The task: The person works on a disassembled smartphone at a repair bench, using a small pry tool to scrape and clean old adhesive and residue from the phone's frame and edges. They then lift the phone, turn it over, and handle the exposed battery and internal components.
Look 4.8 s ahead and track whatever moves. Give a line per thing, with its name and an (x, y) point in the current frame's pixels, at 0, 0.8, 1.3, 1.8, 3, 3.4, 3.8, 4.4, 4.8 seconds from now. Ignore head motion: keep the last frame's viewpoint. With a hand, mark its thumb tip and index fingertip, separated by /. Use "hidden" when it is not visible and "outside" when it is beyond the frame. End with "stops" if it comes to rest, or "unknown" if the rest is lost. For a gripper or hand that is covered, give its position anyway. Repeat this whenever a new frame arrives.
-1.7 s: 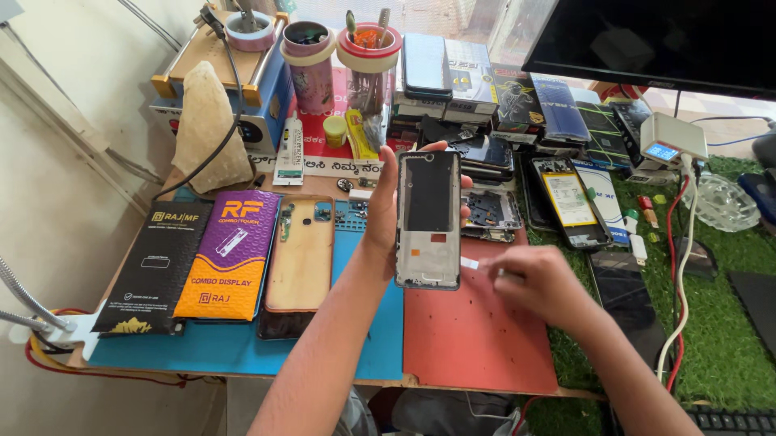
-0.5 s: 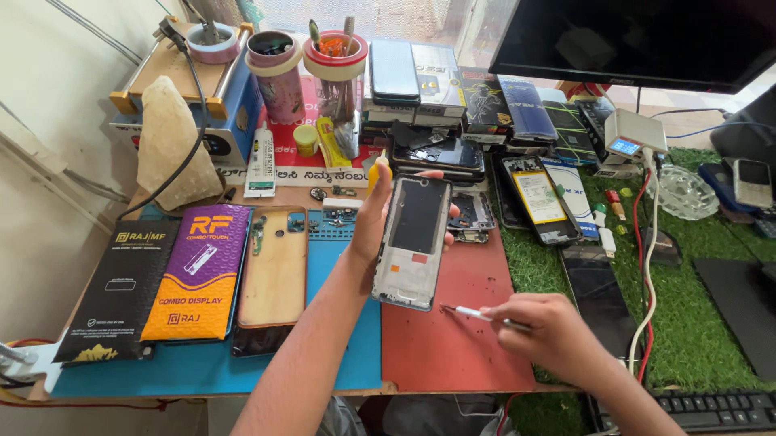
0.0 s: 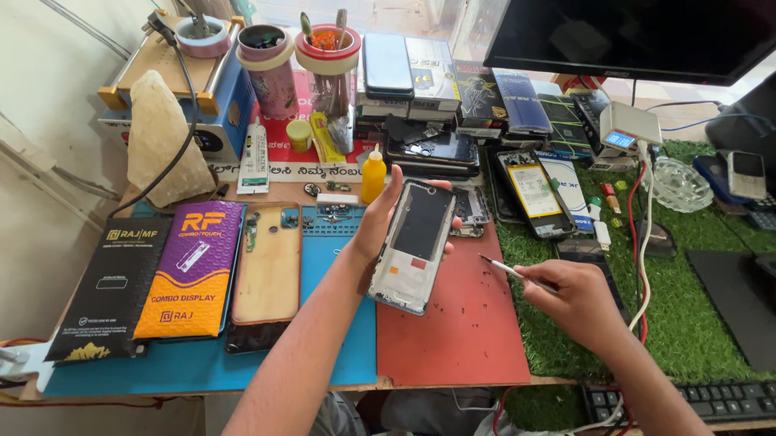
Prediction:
disassembled smartphone frame: (413, 246) (411, 250) (412, 250) (412, 250) (405, 229) (411, 236) (419, 239) (423, 246) (424, 249)
white-handled pry tool: (514, 274) (524, 302) (517, 331) (505, 302) (441, 338) (443, 355) (450, 363) (440, 369) (442, 386)
left hand: (392, 168)/(449, 186) (403, 170)/(453, 196) (404, 170)/(452, 196) (404, 170)/(454, 196) (360, 153)/(427, 158) (373, 156)/(437, 167) (388, 160)/(446, 174) (410, 168)/(457, 192) (413, 169)/(460, 194)
right hand: (522, 297)/(515, 283) (532, 327)/(529, 310) (533, 340)/(527, 320) (512, 328)/(504, 311) (462, 342)/(447, 328) (468, 352)/(451, 339) (477, 367)/(459, 352) (471, 382)/(445, 361) (472, 395)/(448, 376)

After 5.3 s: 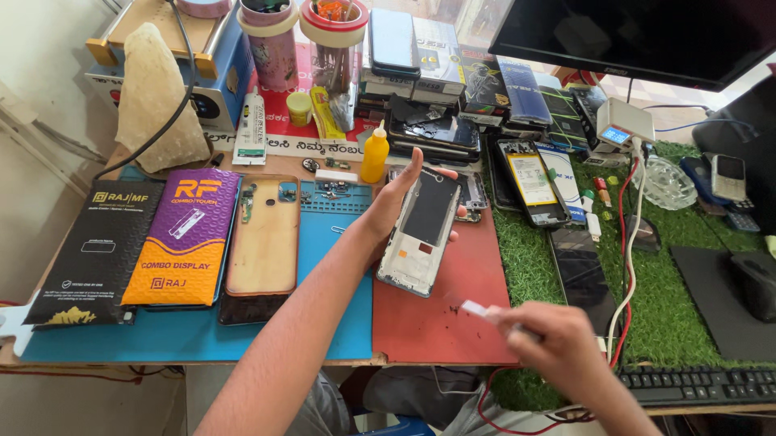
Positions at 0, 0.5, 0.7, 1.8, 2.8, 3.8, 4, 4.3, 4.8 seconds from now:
white-handled pry tool: (487, 315) (478, 323) (449, 361) (436, 351) (471, 354) (504, 342) (491, 369) (499, 364) (496, 376)
right hand: (508, 338)/(492, 321) (486, 349)/(475, 328) (470, 378)/(457, 356) (465, 372)/(444, 353) (484, 380)/(473, 364) (516, 372)/(505, 350) (511, 387)/(500, 360) (512, 393)/(501, 364) (514, 396)/(507, 369)

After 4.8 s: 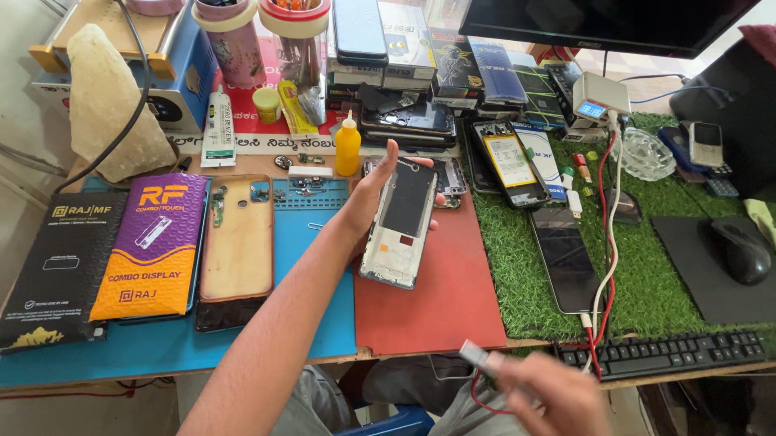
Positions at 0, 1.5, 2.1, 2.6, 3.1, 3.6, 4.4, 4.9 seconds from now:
disassembled smartphone frame: (399, 223) (403, 222) (402, 219) (403, 219) (417, 213) stops
white-handled pry tool: (483, 361) (454, 292) stops
yellow-edged phone battery: (509, 160) (514, 151) (535, 145) (557, 138) (586, 194) (499, 208) (410, 225) (413, 224)
left hand: (388, 142)/(434, 165) (381, 136)/(438, 160) (376, 136)/(436, 154) (371, 140)/(427, 154) (408, 159)/(420, 164) (404, 161)/(403, 159) (395, 157)/(408, 160) (407, 169)/(415, 165)
right hand: (507, 378)/(498, 352) (529, 112)/(539, 113) (564, 103)/(572, 107) (588, 109)/(593, 109) (581, 193)/(568, 194) (504, 202)/(504, 197) (434, 216)/(439, 210) (433, 226)/(452, 206)

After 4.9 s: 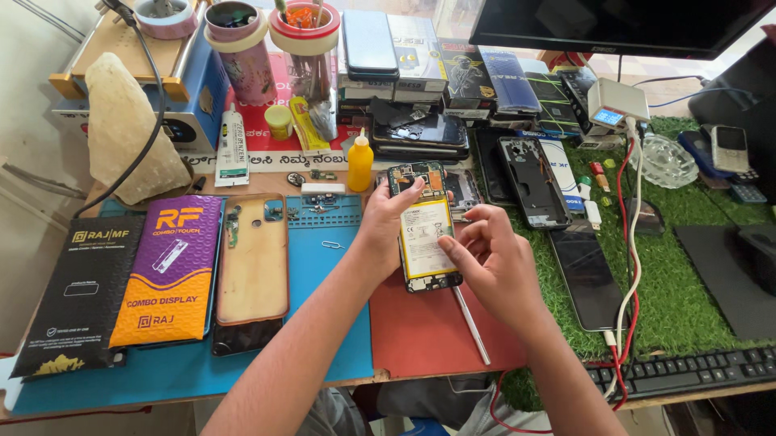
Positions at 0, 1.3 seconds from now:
left hand: (419, 182)/(427, 177) (429, 194)/(423, 177)
right hand: (447, 239)/(466, 218) (617, 287)/(620, 271)

